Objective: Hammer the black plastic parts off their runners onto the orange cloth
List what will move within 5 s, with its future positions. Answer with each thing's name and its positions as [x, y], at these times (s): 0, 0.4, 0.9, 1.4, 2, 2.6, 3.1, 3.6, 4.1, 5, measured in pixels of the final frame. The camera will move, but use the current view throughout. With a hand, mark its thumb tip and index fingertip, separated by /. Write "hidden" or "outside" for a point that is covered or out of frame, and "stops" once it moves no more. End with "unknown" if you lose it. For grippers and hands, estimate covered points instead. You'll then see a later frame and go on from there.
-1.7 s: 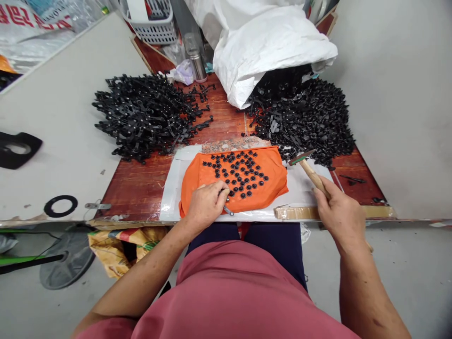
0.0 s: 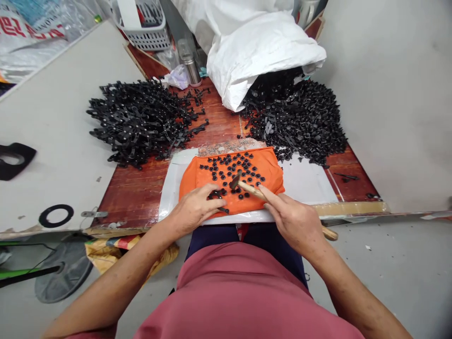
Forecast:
wooden-handled hammer: [260, 194] [277, 199] [279, 198] [277, 199] [250, 189] [250, 191] [251, 186] [263, 187] [276, 199] [274, 198]
black plastic strip part: [219, 198] [206, 181] [211, 196] [212, 197] [213, 196] [214, 198] [214, 198] [212, 191] [226, 189] [228, 190]
left hand: [219, 205]/[224, 204] [210, 186]/[210, 190] [219, 185]/[214, 193] [220, 185]/[215, 194] [220, 186]/[216, 194] [220, 186]/[215, 195] [220, 187]/[215, 195] [212, 195]/[223, 184] [224, 190]/[221, 197] [225, 190]/[222, 196]
right hand: [270, 204]/[261, 187] [283, 209]/[278, 191] [284, 209]/[279, 191] [283, 209]/[278, 192] [262, 196]/[252, 179] [263, 199]/[251, 182] [262, 197]/[250, 178] [268, 196]/[260, 176] [281, 209]/[276, 189] [280, 208]/[274, 189]

